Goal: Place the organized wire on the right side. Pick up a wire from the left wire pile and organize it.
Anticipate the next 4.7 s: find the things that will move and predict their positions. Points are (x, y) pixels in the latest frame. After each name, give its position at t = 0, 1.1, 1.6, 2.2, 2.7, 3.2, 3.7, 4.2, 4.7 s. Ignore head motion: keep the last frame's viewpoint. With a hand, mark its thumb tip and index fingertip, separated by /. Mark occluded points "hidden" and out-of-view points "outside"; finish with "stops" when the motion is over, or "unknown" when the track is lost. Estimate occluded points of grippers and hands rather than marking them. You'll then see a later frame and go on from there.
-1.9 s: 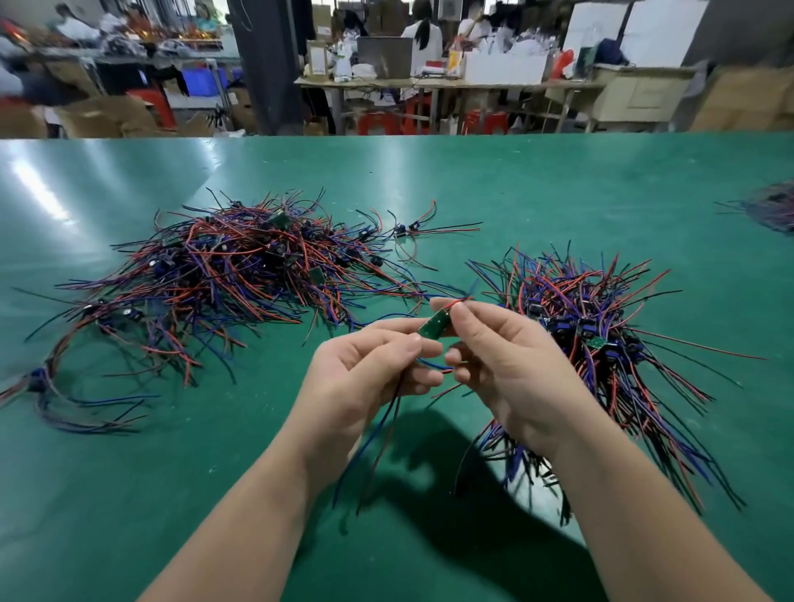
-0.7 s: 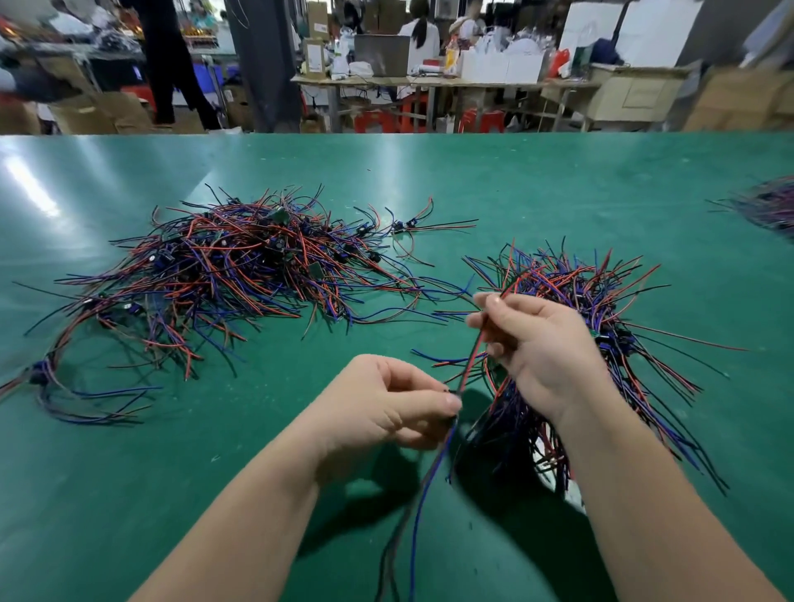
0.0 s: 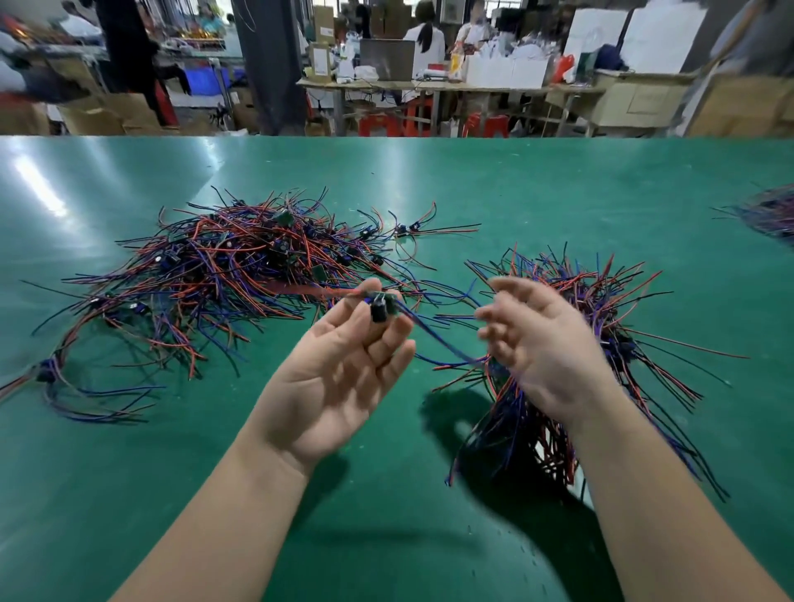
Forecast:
small circuit board with colored wires: (382, 305) (474, 451) (416, 372) (620, 303) (589, 299) hidden hidden hidden hidden
small circuit board with colored wires: hidden hidden hidden hidden hidden hidden (329, 331) (401, 337) (448, 360)
left hand: (374, 319)/(382, 285) (489, 469)/(468, 458) (427, 354)/(421, 365) (317, 328)/(320, 312) (267, 346)/(244, 342) (385, 353)/(383, 347) (328, 350)/(334, 318) (413, 347)/(400, 278) (453, 368)/(450, 380)
right hand: (492, 295)/(488, 287) (497, 292)/(501, 307) (451, 312)/(450, 311) (623, 278)/(627, 278) (598, 282)/(586, 282) (558, 280)/(545, 271) (519, 288)/(504, 277) (413, 330)/(397, 344) (439, 334)/(436, 338)

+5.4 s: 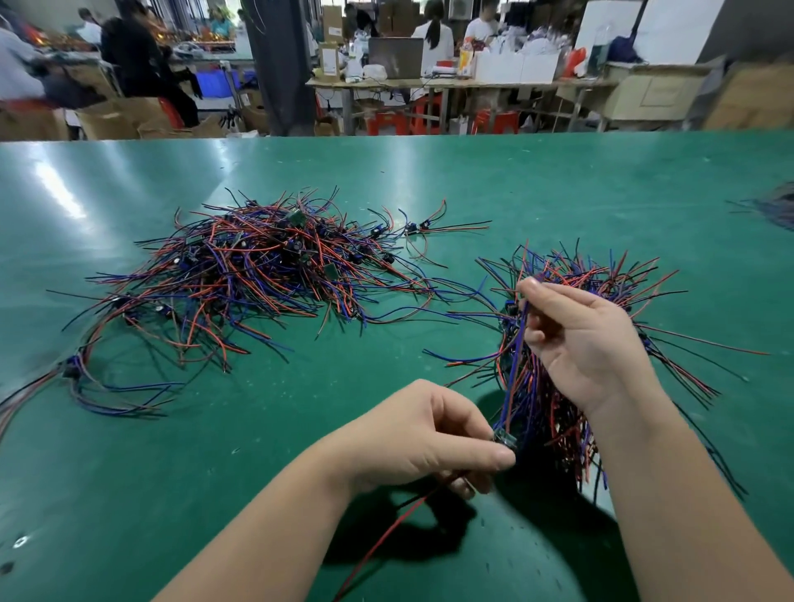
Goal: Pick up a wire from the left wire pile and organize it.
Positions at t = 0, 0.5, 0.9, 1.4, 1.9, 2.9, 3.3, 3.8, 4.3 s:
small circuit board with colored wires: (505, 439) (458, 371) (402, 297) (483, 321) (453, 375) (420, 341) (526, 278) (560, 302) hidden
left hand: (513, 459)/(498, 461) (469, 371)/(492, 335) (405, 314)/(394, 310) (439, 367)/(476, 335) (472, 385)/(461, 395) (439, 357)/(421, 350) (434, 356)/(437, 349) (358, 335)/(350, 305) (328, 286)/(328, 273)
right hand: (518, 288)/(519, 290) (516, 303)/(500, 299) (438, 359)/(425, 328) (495, 290)/(483, 297) (475, 314)/(482, 322) (428, 339)/(418, 337) (516, 289)/(526, 274) (567, 287)/(564, 264) (519, 293)/(505, 282)

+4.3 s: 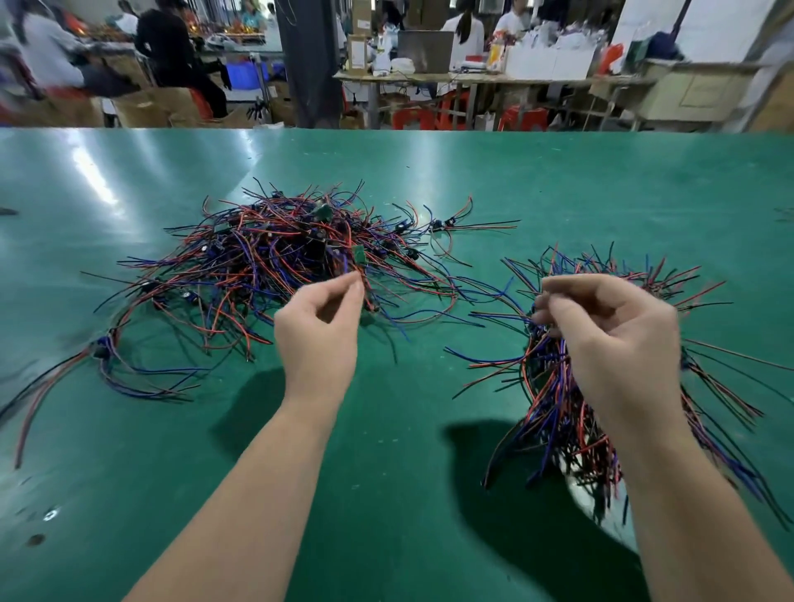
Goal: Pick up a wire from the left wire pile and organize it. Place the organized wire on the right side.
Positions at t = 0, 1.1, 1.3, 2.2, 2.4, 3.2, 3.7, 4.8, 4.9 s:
small circuit board with colored wires: (366, 285) (442, 267) (435, 289) (454, 370) (461, 365) (488, 414) (471, 323) (515, 420) (508, 404)
left hand: (355, 280)/(356, 268) (457, 330)/(453, 296) (421, 336)/(394, 291) (491, 393)/(458, 396) (500, 375)/(473, 390) (500, 410)/(519, 410) (487, 345)/(445, 346) (528, 435)/(507, 427) (523, 411)/(508, 413)
right hand: (554, 297)/(540, 284) (535, 332)/(507, 297) (543, 327)/(516, 290) (454, 360)/(438, 354) (464, 353)/(452, 354) (589, 265)/(562, 257) (476, 345)/(463, 316) (604, 270)/(605, 287) (614, 265)/(611, 281)

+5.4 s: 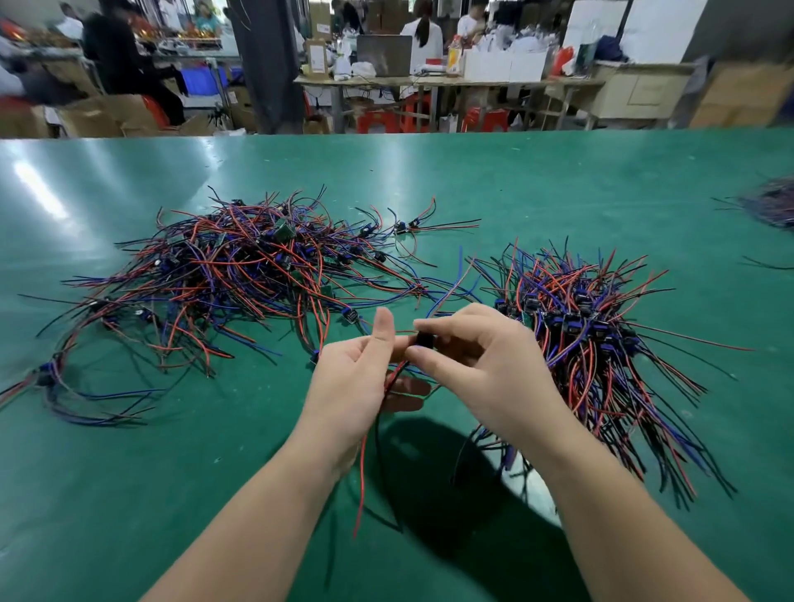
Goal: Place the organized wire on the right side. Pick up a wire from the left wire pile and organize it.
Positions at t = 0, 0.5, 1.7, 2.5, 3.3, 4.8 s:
small circuit board with colored wires: (424, 340) (578, 302) hidden hidden hidden hidden
small circuit board with colored wires: (318, 356) hidden (381, 372) (435, 342) (465, 464) (436, 376)
left hand: (394, 312)/(434, 350) (394, 370)/(385, 324) (381, 307)/(368, 271) (430, 349)/(441, 351) (466, 492)/(460, 478) (441, 377)/(435, 377)
right hand: (408, 350)/(412, 322) (570, 303)/(578, 276) (401, 372)/(395, 328) (433, 333)/(435, 325) (499, 277)/(518, 298) (460, 293)/(457, 316)

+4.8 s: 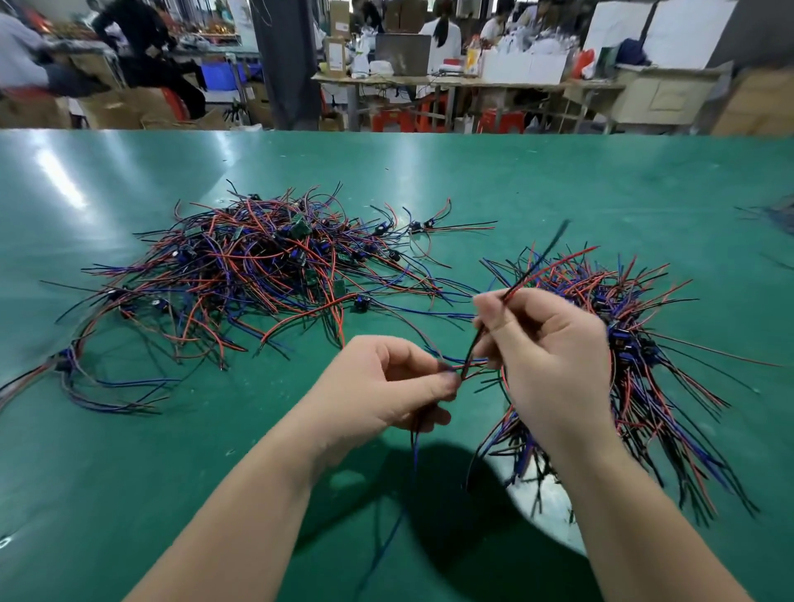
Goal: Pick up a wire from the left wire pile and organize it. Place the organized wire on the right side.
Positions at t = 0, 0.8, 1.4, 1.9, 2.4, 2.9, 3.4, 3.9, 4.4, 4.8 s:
small circuit board with colored wires: (452, 379) (457, 346) (604, 307) (591, 313) hidden hidden hidden hidden hidden hidden
small circuit board with colored wires: (339, 288) (339, 288) (339, 288) (339, 288) (339, 288) (335, 291) (415, 335) (416, 327) (446, 360) (467, 405)
left hand: (457, 380)/(451, 379) (452, 355)/(456, 367) (407, 320)/(418, 345) (365, 336)/(345, 296) (332, 330)/(336, 318) (366, 323)/(335, 361) (505, 431)/(507, 420) (414, 302)/(427, 323) (442, 347)/(423, 284) (472, 390)/(481, 352)
right hand: (480, 295)/(476, 318) (456, 334)/(451, 302) (601, 300)/(591, 295) (510, 390)/(524, 312) (498, 318)/(504, 285) (426, 370)/(413, 365) (445, 332)/(425, 330) (429, 350)/(424, 336) (448, 330)/(419, 337) (490, 308)/(479, 300)

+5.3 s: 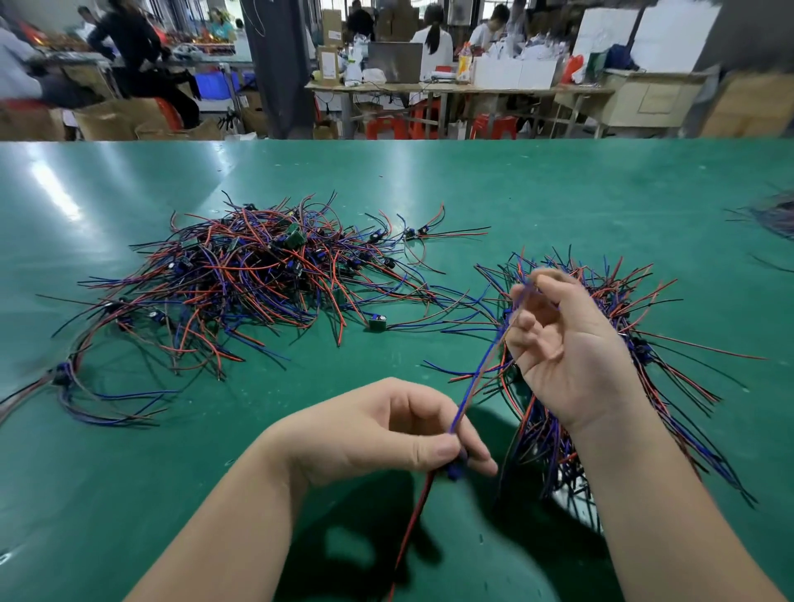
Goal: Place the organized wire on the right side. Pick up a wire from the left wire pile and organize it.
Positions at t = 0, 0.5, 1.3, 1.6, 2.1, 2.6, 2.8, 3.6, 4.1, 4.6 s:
small circuit board with colored wires: (454, 462) (381, 307) (446, 429) (438, 452) (468, 304) (549, 311) hidden hidden hidden hidden
small circuit board with colored wires: (375, 323) (375, 323) (375, 323) (375, 323) (375, 323) (375, 323) (375, 323) (381, 319) (396, 309) (469, 356)
left hand: (476, 439)/(495, 451) (413, 335)/(387, 307) (468, 435)/(443, 407) (469, 464)/(438, 425) (394, 308)/(416, 339) (352, 348)/(341, 325) (341, 343)/(336, 331) (374, 346)/(386, 302) (387, 317)/(388, 300) (466, 376)/(463, 357)
right hand: (532, 278)/(537, 275) (419, 359)/(405, 323) (503, 299)/(500, 299) (531, 281)/(519, 281) (459, 320)/(467, 298) (547, 300)/(548, 271) (531, 305)/(528, 278) (506, 310)/(493, 302) (483, 327)/(467, 320) (479, 321)/(458, 321)

